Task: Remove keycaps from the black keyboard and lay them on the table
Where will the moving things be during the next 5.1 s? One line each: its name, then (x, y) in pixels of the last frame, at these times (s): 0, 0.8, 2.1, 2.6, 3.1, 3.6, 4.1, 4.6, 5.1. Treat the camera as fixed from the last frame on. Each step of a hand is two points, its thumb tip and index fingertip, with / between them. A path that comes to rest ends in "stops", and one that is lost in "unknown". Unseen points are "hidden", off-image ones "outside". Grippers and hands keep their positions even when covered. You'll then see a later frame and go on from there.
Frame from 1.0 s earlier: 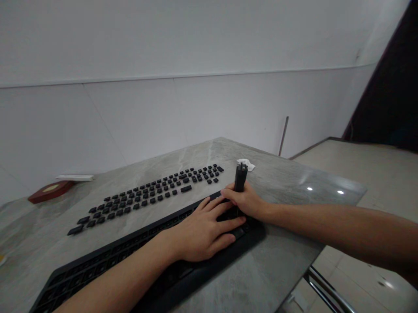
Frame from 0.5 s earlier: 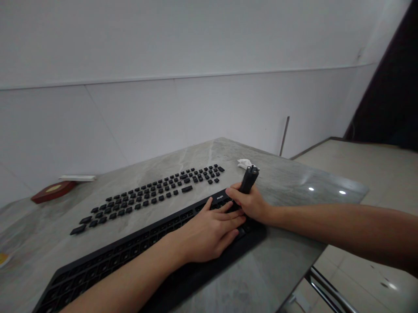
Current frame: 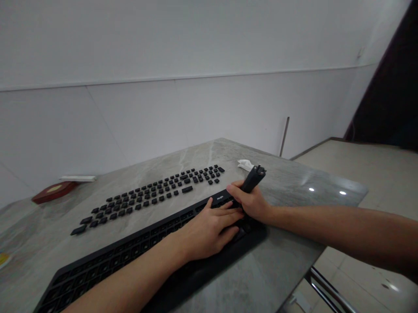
black keycap puller: (251, 181) (248, 214) (235, 202) (226, 199) (224, 206) (230, 176) (227, 175) (227, 174) (227, 165)
small square black keycap: hidden hidden (214, 195) (212, 192) (213, 193) (217, 187) (220, 183) (222, 179) (222, 178)
left hand: (236, 230)/(248, 219) (204, 200)/(215, 202) (213, 200)/(217, 191) (212, 197)/(209, 195) (216, 197)/(211, 191) (197, 190)/(187, 177) stops
right hand: (228, 186)/(242, 198) (225, 197)/(221, 202) (219, 197)/(217, 203) (217, 194)/(213, 194) (218, 197)/(209, 191) (231, 180)/(232, 183) (226, 180)/(224, 181) (224, 180)/(229, 183) (224, 170)/(227, 176)

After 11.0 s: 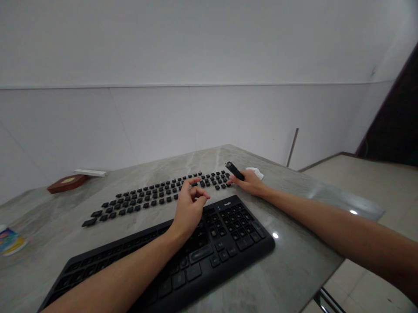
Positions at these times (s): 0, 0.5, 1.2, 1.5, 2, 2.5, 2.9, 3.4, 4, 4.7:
black keycap puller: (236, 171) (244, 167) (262, 185) (258, 180) (257, 185) (257, 188) (258, 192) (260, 194) (260, 231) (282, 260)
left hand: (207, 197)/(201, 181) (208, 201)/(210, 188) (228, 232)/(237, 221) (234, 242)/(243, 219) (238, 261)/(248, 224) (240, 266)/(256, 233) (250, 279)/(263, 235) (254, 282)/(265, 235) (253, 284)/(267, 239) (255, 284)/(269, 239)
right hand: (230, 177)/(229, 184) (232, 173)/(231, 180) (240, 203)/(244, 206) (241, 192)/(246, 207) (241, 201)/(255, 210) (241, 205)/(254, 213) (242, 215)/(256, 218) (244, 216)/(255, 220) (266, 229)/(270, 221) (275, 234)/(282, 241)

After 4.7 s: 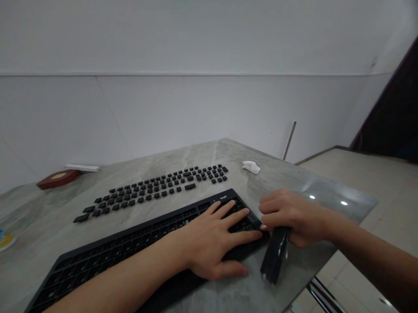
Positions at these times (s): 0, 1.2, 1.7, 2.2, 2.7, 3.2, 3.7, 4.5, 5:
black keycap puller: (276, 252) (257, 194) (261, 192) (267, 188) (270, 180) (285, 171) (251, 173) (237, 160) (237, 163)
long black keycap: hidden hidden hidden hidden hidden hidden hidden (232, 165) (238, 172)
left hand: (249, 276)/(264, 232) (248, 273)/(260, 227) (264, 232)/(256, 231) (263, 229)/(257, 228) (263, 224)/(255, 227) (255, 214)/(259, 205) (234, 190)/(239, 191) (222, 186)/(220, 181) (216, 191)/(216, 180)
right hand: (270, 227)/(276, 234) (241, 204)/(256, 209) (239, 198)/(255, 207) (242, 194)/(259, 207) (246, 188)/(259, 203) (255, 175)/(265, 189) (240, 188)/(253, 197) (231, 172)/(236, 169) (236, 169)/(240, 172)

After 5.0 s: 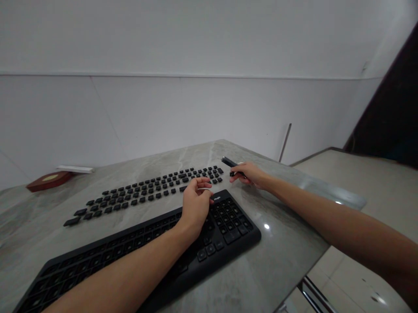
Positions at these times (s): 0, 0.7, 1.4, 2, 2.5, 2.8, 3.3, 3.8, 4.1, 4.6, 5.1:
right hand: (230, 171)/(234, 174) (229, 173)/(228, 173) (226, 178)/(229, 181) (229, 174)/(234, 177) (227, 176)/(231, 180) (230, 171)/(231, 173) (228, 172)/(229, 172) (231, 172)/(231, 174) (229, 172)/(232, 175) (226, 175)/(231, 180) (226, 175)/(232, 181)

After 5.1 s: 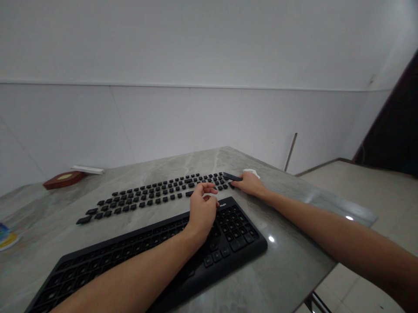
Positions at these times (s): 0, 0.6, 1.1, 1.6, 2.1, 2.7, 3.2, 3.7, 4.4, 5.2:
black keycap puller: (233, 177) (243, 164) (244, 176) (123, 232) (83, 283) (61, 312) outside outside outside (71, 308)
left hand: (214, 202)/(214, 188) (239, 229)/(252, 233) (230, 247)/(242, 238) (62, 272)/(78, 275) outside outside outside outside outside outside
right hand: (232, 182)/(237, 188) (236, 167)/(237, 181) (231, 180)/(235, 189) (80, 269)/(86, 268) outside/(31, 308) outside outside outside outside outside/(70, 307)

